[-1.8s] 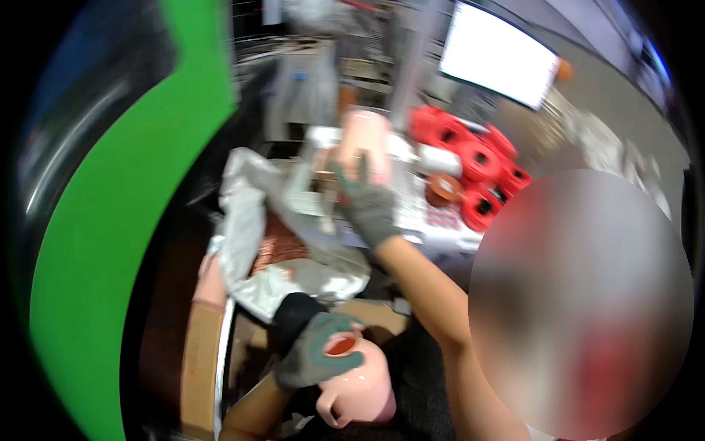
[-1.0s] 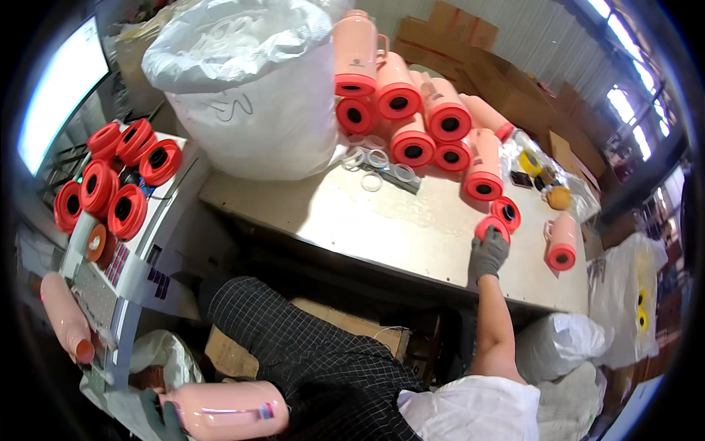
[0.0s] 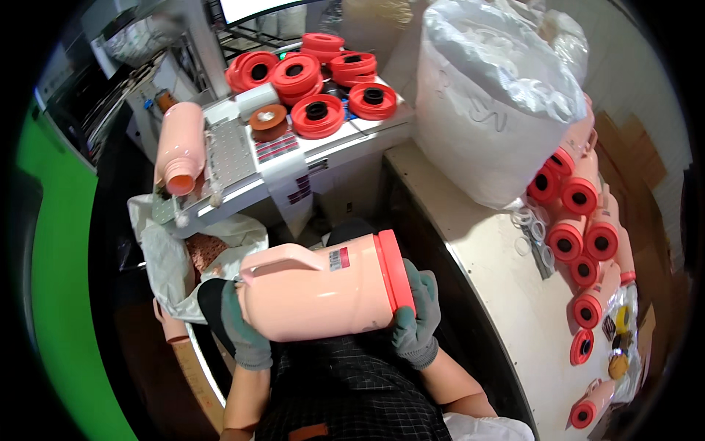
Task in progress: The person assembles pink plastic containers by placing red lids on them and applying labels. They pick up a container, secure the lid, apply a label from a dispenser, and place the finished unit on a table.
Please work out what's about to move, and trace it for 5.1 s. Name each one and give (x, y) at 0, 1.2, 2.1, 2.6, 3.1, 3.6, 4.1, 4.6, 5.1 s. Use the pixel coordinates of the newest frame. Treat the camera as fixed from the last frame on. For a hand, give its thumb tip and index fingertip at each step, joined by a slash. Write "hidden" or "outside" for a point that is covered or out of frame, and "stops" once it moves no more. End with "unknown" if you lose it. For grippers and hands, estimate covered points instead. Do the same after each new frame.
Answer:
pink plastic container with handle: (319, 291) (624, 249) hidden hidden hidden hidden (619, 268) stops
pink plastic container with handle: (172, 322) (172, 322) (172, 322) (179, 342) (261, 314) (289, 326) (300, 335) (278, 346) (297, 330)
red round lid with black center: (395, 277) (617, 262) hidden hidden hidden hidden (620, 278) stops
left hand: (246, 294)/(242, 276) (376, 309)/(383, 270) (191, 316)/(183, 328) (177, 353)/(179, 355) (237, 342)/(227, 329) (374, 338)/(376, 280) (376, 359)/(397, 299) (334, 377)/(334, 327) (294, 349)/(281, 295)
right hand: (388, 309)/(400, 264) (619, 266)/(620, 268) (479, 280)/(505, 267) (344, 273)/(348, 250) (305, 322)/(309, 296) (364, 327)/(356, 298) (385, 355)/(386, 343) (321, 265)/(328, 228) (444, 279)/(448, 273)

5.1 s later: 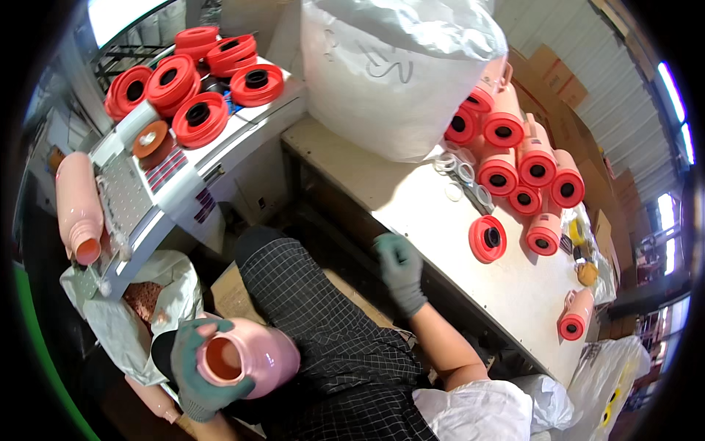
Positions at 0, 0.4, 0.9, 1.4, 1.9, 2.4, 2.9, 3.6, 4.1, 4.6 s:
pink plastic container with handle: (251, 357) (262, 345) (257, 356) (245, 352) (251, 368) (274, 354) (341, 259) (332, 259) (328, 267) (324, 275)
small red and gray label: hidden hidden hidden hidden hidden hidden hidden hidden (214, 240) (285, 263)
translucent white ring: (453, 191) (441, 196) (245, 351) (235, 358) (260, 351) (287, 342) hidden hidden hidden hidden
left hand: (258, 376)/(218, 328) (268, 355)/(226, 302) (286, 359)/(261, 356) (272, 360)/(252, 344) (241, 341)/(232, 331) (269, 329)/(246, 308) (200, 255)/(185, 242) (210, 226)/(193, 216) (211, 246)/(203, 242) (274, 267)/(275, 264)
right hand: (380, 244)/(381, 237) (441, 198)/(445, 194) (274, 337)/(263, 315) (283, 380)/(267, 350) (266, 373)/(265, 353) (303, 358)/(310, 336) (417, 279)/(395, 261) (368, 324)/(397, 264) (361, 333)/(392, 273) (358, 338)/(382, 283)

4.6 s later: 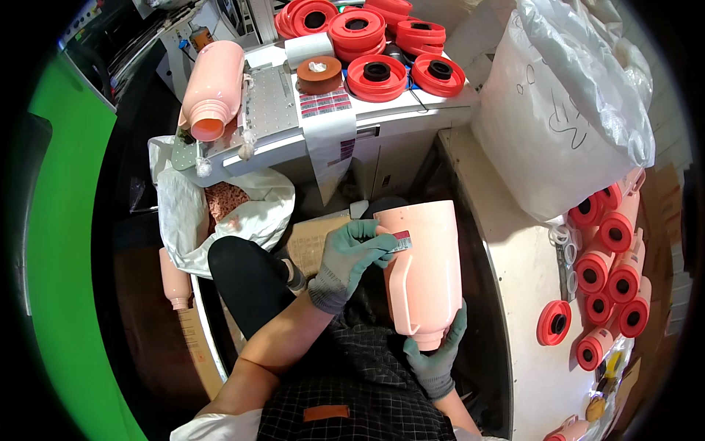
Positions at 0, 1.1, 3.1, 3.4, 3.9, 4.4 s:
pink plastic container with handle: (214, 88) (214, 88) (280, 298) (282, 296) (274, 265) (282, 247)
pink plastic container with handle: (422, 270) (407, 272) (183, 96) stops
red round lid with black center: (554, 322) (554, 322) (554, 322) (554, 322) (567, 310) (442, 275)
small red and gray label: (399, 241) (387, 230) hidden hidden hidden hidden
white strip of labels: (332, 143) (329, 132) (301, 135) stops
left hand: (387, 239)/(389, 237) (368, 147)/(371, 137) (248, 301)/(243, 250) (250, 289)/(238, 248) (228, 234)/(219, 212) (223, 260)/(224, 243)
right hand: (408, 341)/(461, 305) (397, 338)/(442, 307) (226, 200)/(220, 165) (511, 288)/(529, 278) (503, 285)/(510, 277) (424, 258)/(436, 245)

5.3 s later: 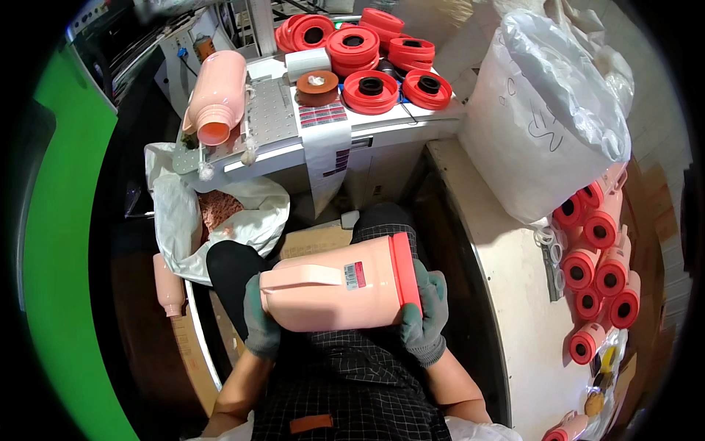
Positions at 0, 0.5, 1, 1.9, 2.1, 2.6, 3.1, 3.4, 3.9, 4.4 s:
pink plastic container with handle: (331, 289) (352, 285) (355, 305) (385, 292) (412, 298) (607, 275) (647, 276) stops
pink plastic container with red lid: (569, 427) (569, 427) (569, 427) (569, 427) (569, 427) (569, 427) (569, 427) (569, 427) (566, 433) (592, 402)
red round lid with black center: (405, 277) (452, 288) (445, 332) (476, 309) (492, 300) (591, 303) (641, 298) stops
left hand: (266, 283)/(274, 276) (256, 260)/(268, 260) (273, 264)/(277, 245) (319, 262)/(309, 246) (322, 303)/(311, 252) (408, 319)/(439, 261) (397, 297)/(407, 254) (382, 290)/(386, 253) (283, 259)/(272, 232) (312, 238)/(307, 212)
right hand: (400, 305)/(414, 264) (441, 314)/(446, 276) (555, 287)/(509, 220) (478, 327)/(484, 288) (493, 318)/(479, 302) (601, 328)/(604, 302) (652, 283)/(640, 302) (616, 352)/(607, 358) (565, 436)/outside (562, 428)/(566, 416)

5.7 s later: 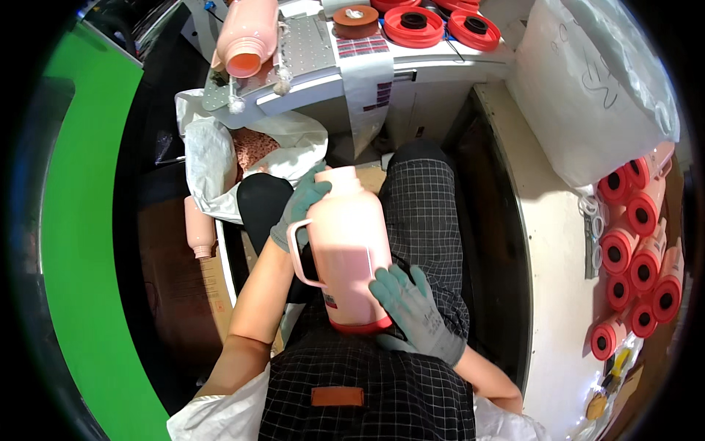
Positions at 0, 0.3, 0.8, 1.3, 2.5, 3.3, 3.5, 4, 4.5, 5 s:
pink plastic container with handle: (199, 227) (199, 227) (199, 227) (199, 227) (199, 227) (172, 239) (200, 192) (373, 250) (351, 245) (341, 251)
pink plastic container with red lid: (348, 251) (343, 252) (329, 226) (615, 347) hidden hidden (603, 376) stops
pink plastic sprue piece: hidden hidden hidden hidden hidden hidden hidden (380, 260) (390, 268) (401, 277)
left hand: (322, 184)/(335, 168) (313, 190)/(324, 173) (316, 146)/(327, 126) (419, 173)/(439, 162) (225, 210)/(218, 211) (190, 278)/(177, 275) (182, 267)/(170, 255) (392, 280)/(373, 225) (425, 296)/(457, 240) (373, 292)/(367, 231)
right hand: (373, 339)/(372, 283) (361, 330)/(365, 271) (372, 307)/(400, 237) (567, 368)/(575, 371) (382, 150)/(379, 143) (432, 174)/(434, 162) (443, 189)/(454, 183) (396, 226)/(387, 203) (432, 293)/(437, 287) (383, 276)/(382, 267)

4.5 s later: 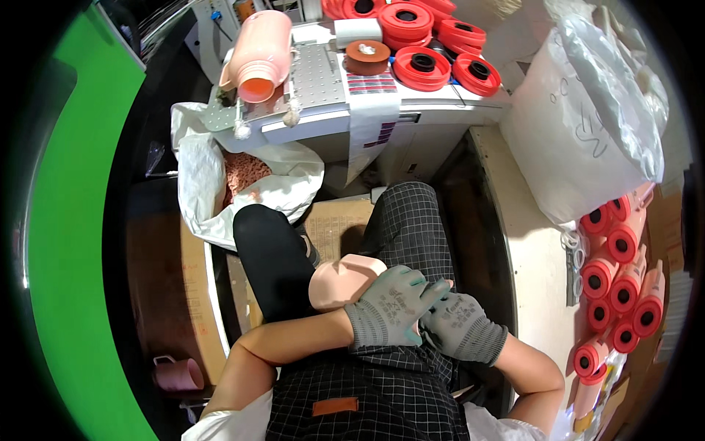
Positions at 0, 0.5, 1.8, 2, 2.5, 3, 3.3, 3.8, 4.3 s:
pink plastic container with handle: (348, 284) (346, 295) (373, 275) (385, 271) (375, 268) (369, 266) (359, 268) (364, 280) (406, 295)
translucent white ring: hidden hidden (575, 288) (559, 278) (373, 290) (370, 272) hidden hidden hidden
left hand: (418, 332)/(451, 281) (374, 332)/(370, 274) (371, 284)/(376, 233) (384, 286)/(376, 208) (377, 302)/(371, 280) (370, 296)/(368, 271) (352, 274)/(353, 253) (358, 261)/(356, 249) (414, 334)/(418, 293)
right hand: (425, 329)/(429, 323) (382, 316)/(382, 307) (573, 292)/(579, 290) (551, 274)/(555, 271) (379, 296)/(388, 271) (364, 311)/(373, 283) (350, 300)/(362, 279) (359, 302)/(375, 288) (450, 322)/(455, 301)

